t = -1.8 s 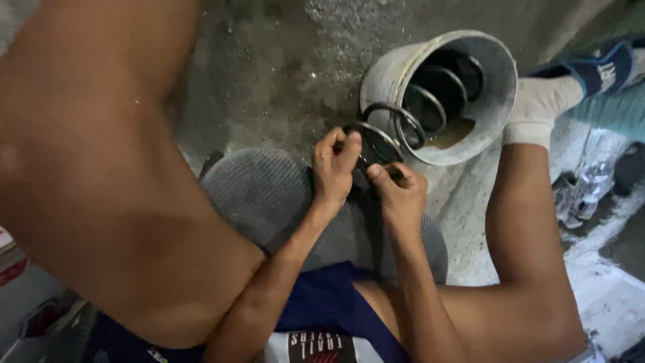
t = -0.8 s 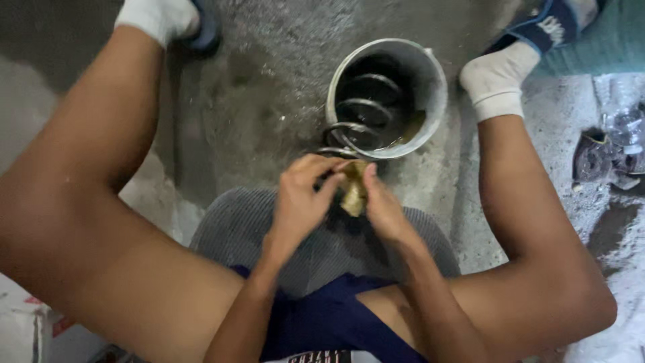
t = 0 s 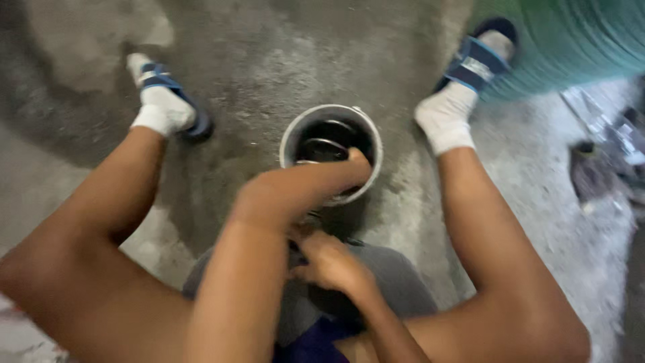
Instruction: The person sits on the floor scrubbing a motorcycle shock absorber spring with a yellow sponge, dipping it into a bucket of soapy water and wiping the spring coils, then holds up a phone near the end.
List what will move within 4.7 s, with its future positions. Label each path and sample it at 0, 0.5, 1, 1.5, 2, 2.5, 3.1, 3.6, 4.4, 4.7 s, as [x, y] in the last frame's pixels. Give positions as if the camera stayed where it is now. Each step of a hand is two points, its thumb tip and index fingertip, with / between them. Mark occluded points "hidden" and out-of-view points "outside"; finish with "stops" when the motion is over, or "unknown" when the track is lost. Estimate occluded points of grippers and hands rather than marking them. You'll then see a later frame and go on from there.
black metal coil spring: [321, 161] [316, 189] [329, 171] [335, 176] [337, 182] [331, 186] stops
thin yellow scrubbing sponge: [340, 192] [352, 166] [323, 187] [312, 209] [328, 244] [313, 263] [317, 267] [314, 263] [311, 257] [308, 266]
left hand: [365, 180]/[365, 170] [362, 153]/[359, 145] [316, 180]/[323, 173] [301, 194]/[304, 188] [321, 232]/[312, 214] [312, 258]/[300, 237] [318, 258]/[323, 260] [323, 255]/[328, 249] [330, 258]/[328, 251] [314, 253]/[318, 246]
right hand: [285, 278]/[276, 219] [304, 247]/[311, 221] [319, 227]/[325, 202] [333, 247]/[336, 226] [333, 253]/[344, 240] [328, 268]/[331, 246] [332, 272]/[341, 261] [336, 269]/[341, 258] [335, 271]/[337, 257] [331, 269]/[341, 259]

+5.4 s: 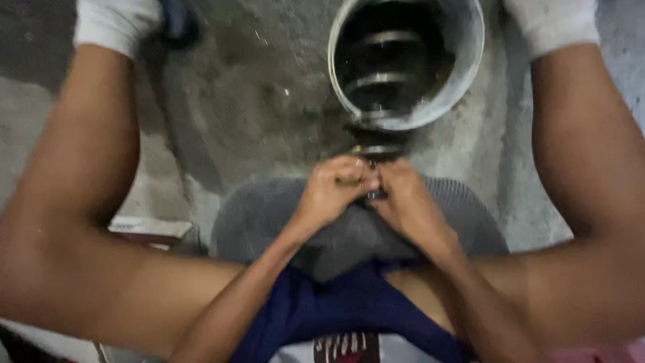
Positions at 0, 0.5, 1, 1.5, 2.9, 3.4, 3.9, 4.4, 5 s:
black metal coil spring: [381, 99] [379, 97] [382, 96] [382, 97] [384, 92] [394, 66] [395, 68] [392, 79] [392, 80]
thin yellow scrubbing sponge: [349, 182] [350, 180] [351, 172] [343, 170] [361, 168] [353, 138] [362, 131] [374, 140] [353, 140]
left hand: [370, 184]/[370, 173] [372, 183]/[373, 176] [369, 181]/[370, 173] [366, 180]/[369, 174] [373, 176]/[376, 167] [372, 145]/[375, 135] [375, 147]/[374, 138] [381, 156]/[371, 145] [369, 158]/[373, 146]
right hand: [369, 197]/[377, 180] [367, 198]/[377, 182] [366, 198]/[385, 185] [363, 198]/[385, 187] [387, 192]/[388, 176] [360, 133]/[361, 109] [388, 158]/[379, 132] [374, 172]/[374, 149] [382, 171]/[395, 159]

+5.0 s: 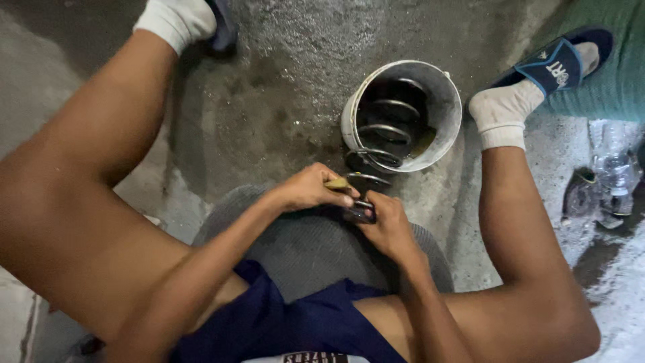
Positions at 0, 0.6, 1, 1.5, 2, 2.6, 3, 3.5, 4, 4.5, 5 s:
thin yellow scrubbing sponge: [340, 185] [337, 193] [338, 191] [332, 192] [337, 193] [351, 199] [345, 207] [324, 194] [335, 199] [345, 205] [332, 193]
left hand: [351, 204]/[355, 195] [339, 214]/[357, 194] [349, 199]/[357, 198] [343, 201]/[346, 197] [354, 203]/[357, 198] [367, 205]/[365, 200] [361, 208]/[362, 207] [348, 200]/[342, 201] [356, 205]/[356, 197] [364, 213]/[364, 205] [346, 204]/[350, 202]
right hand: [358, 219]/[372, 211] [361, 219]/[375, 210] [356, 222]/[368, 212] [361, 218]/[372, 213] [360, 218]/[370, 213] [365, 220]/[363, 205] [363, 222]/[373, 218] [363, 221]/[371, 217] [365, 217]/[373, 215] [369, 223]/[372, 213] [377, 218]/[387, 214]

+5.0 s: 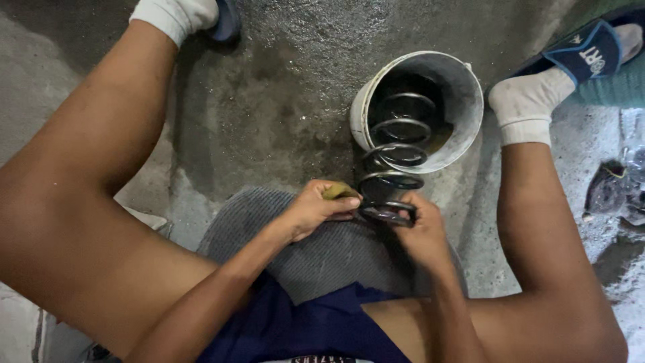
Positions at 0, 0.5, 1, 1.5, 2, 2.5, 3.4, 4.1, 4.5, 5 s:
black metal coil spring: [397, 147] [398, 145] [404, 127] [386, 155] [392, 135] [390, 137] [392, 143] stops
thin yellow scrubbing sponge: [341, 192] [352, 163] [400, 142] [446, 122] [354, 165] [348, 185] [366, 195] [354, 198] [348, 200] [358, 212]
left hand: [355, 203]/[359, 200] [364, 170]/[364, 162] [394, 131]/[393, 118] [425, 128]/[453, 111] [358, 171]/[353, 167] [355, 188]/[356, 181] [376, 207]/[371, 196] [372, 203]/[364, 195] [364, 212]/[355, 200] [364, 214]/[362, 201]
right hand: [388, 217]/[398, 214] [394, 216]/[390, 191] [380, 219]/[375, 190] [371, 194]/[380, 179] [365, 189]/[375, 182] [362, 203]/[377, 197] [376, 219]/[378, 198] [378, 219]/[384, 207] [370, 224]/[382, 209] [364, 227]/[376, 209]

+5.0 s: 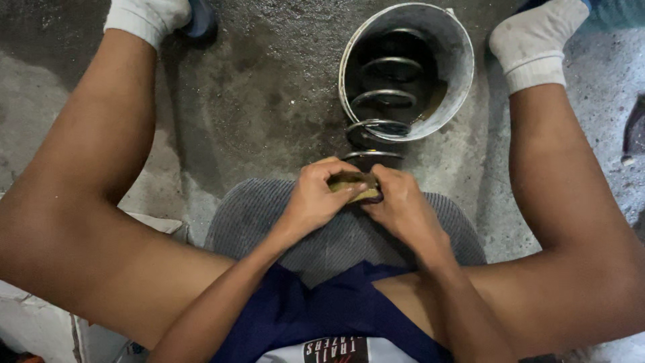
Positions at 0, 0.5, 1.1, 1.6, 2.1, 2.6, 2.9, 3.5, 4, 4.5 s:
thin yellow scrubbing sponge: [355, 188] [339, 188] [350, 177] [362, 178] [356, 179] [356, 184] [354, 191] [365, 187] [354, 189] [355, 186]
right hand: [364, 202]/[373, 182] [370, 194]/[377, 183] [370, 201]/[366, 175] [369, 202]/[365, 177] [369, 203]/[376, 184] [366, 203]/[377, 187] [365, 206]/[377, 187] [484, 39]/[515, 26] [505, 21]/[530, 8] [514, 2]/outside

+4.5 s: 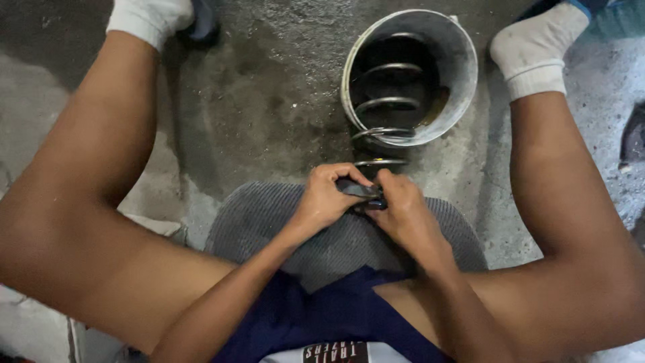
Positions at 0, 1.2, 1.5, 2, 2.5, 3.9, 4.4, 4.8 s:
black metal coil spring: [386, 120] [389, 118] [390, 110] [389, 106] [392, 105] [388, 117] [391, 117] [386, 119]
thin yellow scrubbing sponge: [357, 190] [473, 114] [466, 111] [457, 107] [449, 103] [393, 199] [404, 196] [379, 193]
left hand: [367, 193]/[365, 184] [366, 192]/[360, 176] [367, 173]/[362, 162] [365, 161]/[360, 150] [371, 166]/[371, 154] [370, 174]/[369, 181] [358, 177]/[360, 187] [362, 177]/[355, 189]
right hand: [515, 10]/outside [493, 86]/[496, 79] [429, 75]/[432, 71] [430, 91]/[435, 83] [456, 77]/[455, 68] [387, 181]/[385, 184] [394, 185]/[387, 180] [383, 188]/[377, 185]

